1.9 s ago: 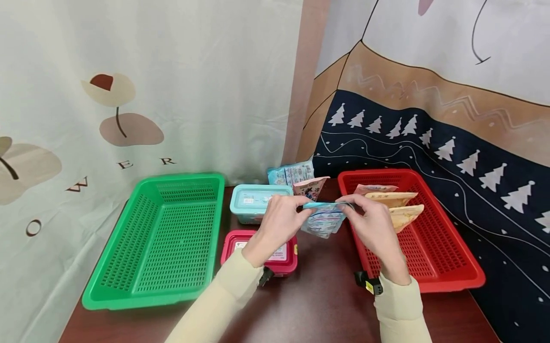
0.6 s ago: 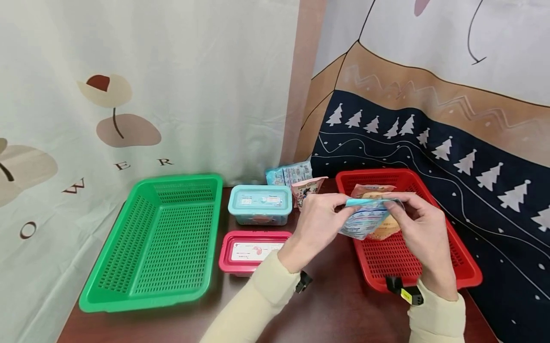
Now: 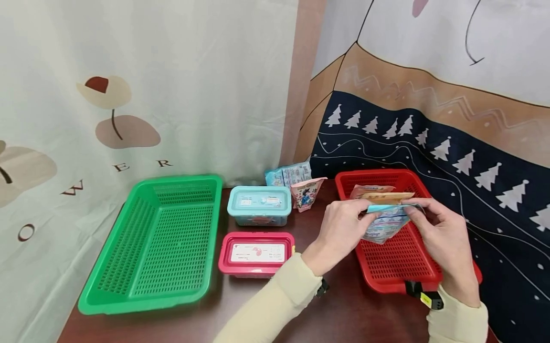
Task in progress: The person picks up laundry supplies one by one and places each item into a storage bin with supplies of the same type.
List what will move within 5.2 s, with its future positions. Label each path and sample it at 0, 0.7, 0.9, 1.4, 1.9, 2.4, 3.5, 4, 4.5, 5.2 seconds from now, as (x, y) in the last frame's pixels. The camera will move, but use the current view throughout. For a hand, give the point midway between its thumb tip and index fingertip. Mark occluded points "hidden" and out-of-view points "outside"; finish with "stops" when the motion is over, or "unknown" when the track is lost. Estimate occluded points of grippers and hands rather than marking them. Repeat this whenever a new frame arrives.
light blue laundry pouch: (387, 223) (390, 233) (389, 235) (386, 238) stops
left hand: (374, 212) (378, 224) (377, 227) (373, 230) (370, 230) (373, 231) (331, 210) (299, 204) (289, 195) (292, 185)
right hand: (400, 205) (406, 219) (404, 222) (402, 225) (398, 226) (397, 228) (386, 214) (352, 206) (319, 185) (309, 179)

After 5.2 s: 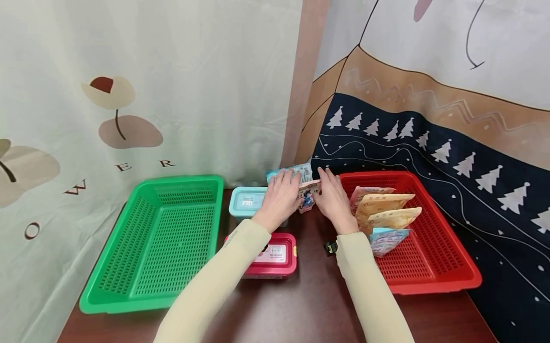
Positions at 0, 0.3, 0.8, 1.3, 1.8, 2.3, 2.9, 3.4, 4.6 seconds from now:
pink cartoon laundry pouch: (308, 194) (307, 195) (306, 197) (307, 199) (310, 210) (312, 213) (315, 218) (322, 224) (372, 237)
left hand: (294, 186) (295, 186) (294, 188) (294, 189) (297, 193) (298, 195) (299, 201) (304, 206) (352, 218)
right hand: (310, 180) (309, 179) (306, 183) (309, 187) (314, 194) (316, 195) (322, 201) (332, 205) (391, 218)

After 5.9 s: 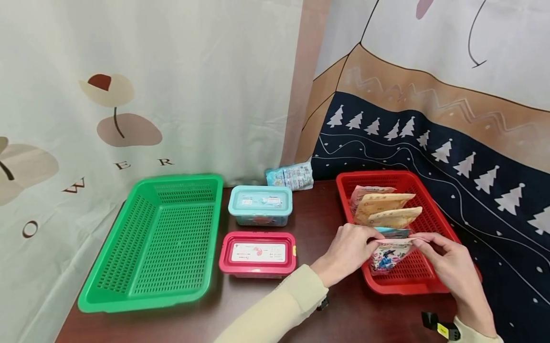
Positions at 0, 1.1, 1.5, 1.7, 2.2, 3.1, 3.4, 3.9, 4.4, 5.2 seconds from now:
left hand: (377, 241) (374, 250) (367, 246) (354, 240) (303, 220) (243, 205) (235, 208) (236, 216) (238, 219) (248, 218)
right hand: (407, 239) (399, 244) (408, 238) (406, 235) (359, 226) (286, 179) (264, 175) (257, 173) (264, 176) (295, 163)

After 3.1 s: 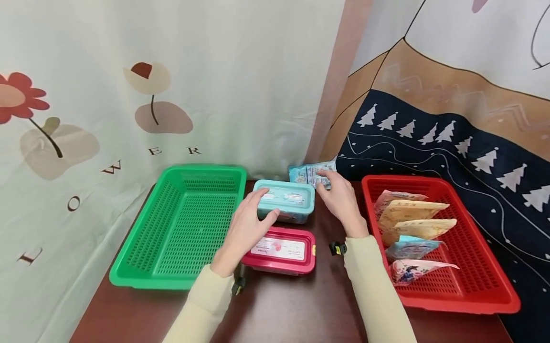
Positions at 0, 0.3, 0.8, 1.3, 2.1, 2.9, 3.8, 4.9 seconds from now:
light blue laundry pouch: (312, 174) (313, 172) (315, 171) (315, 171) (324, 173) (334, 206) (332, 215) (337, 221)
left hand: (266, 200) (257, 203) (258, 210) (260, 214) (270, 213) (294, 207) (317, 200) (323, 208)
right hand: (310, 178) (287, 171) (280, 169) (286, 172) (319, 161) (343, 195) (339, 205) (350, 210)

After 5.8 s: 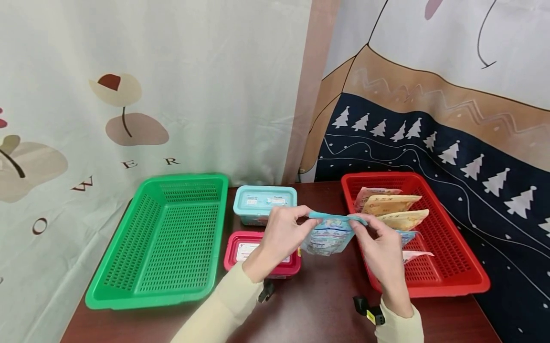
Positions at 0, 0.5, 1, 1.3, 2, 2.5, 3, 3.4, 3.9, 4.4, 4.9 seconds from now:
light blue laundry pouch: (329, 234) (351, 246) (382, 255) (399, 260) (414, 259) (413, 262) (409, 268) (407, 268) stops
left hand: (313, 220) (334, 232) (364, 244) (380, 251) (401, 255) (394, 264) (389, 267) (387, 266) (386, 262) (339, 238) (283, 228)
right hand: (344, 219) (367, 231) (399, 240) (413, 244) (435, 243) (433, 252) (426, 258) (425, 258) (424, 246) (401, 230) (347, 228)

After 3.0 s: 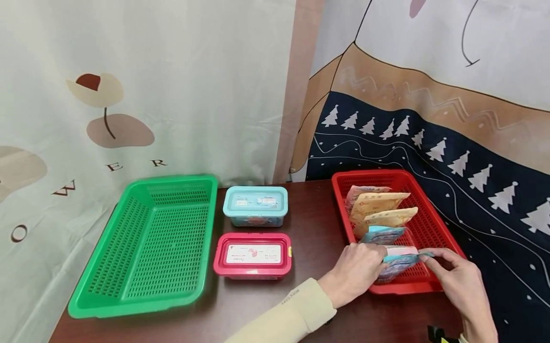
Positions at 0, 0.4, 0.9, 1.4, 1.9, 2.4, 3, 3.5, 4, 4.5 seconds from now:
magenta laundry pod box: (253, 255) (253, 255) (253, 255) (253, 255) (253, 255) (253, 255) (254, 255) (257, 254) (278, 248) (279, 248)
left hand: (379, 265) (377, 264) (376, 261) (329, 237) (273, 229) (248, 231) (242, 239) (244, 238) (256, 243) (241, 238)
right hand: (415, 255) (414, 255) (413, 243) (390, 229) (336, 227) (300, 227) (278, 241) (281, 241) (299, 234) (303, 235)

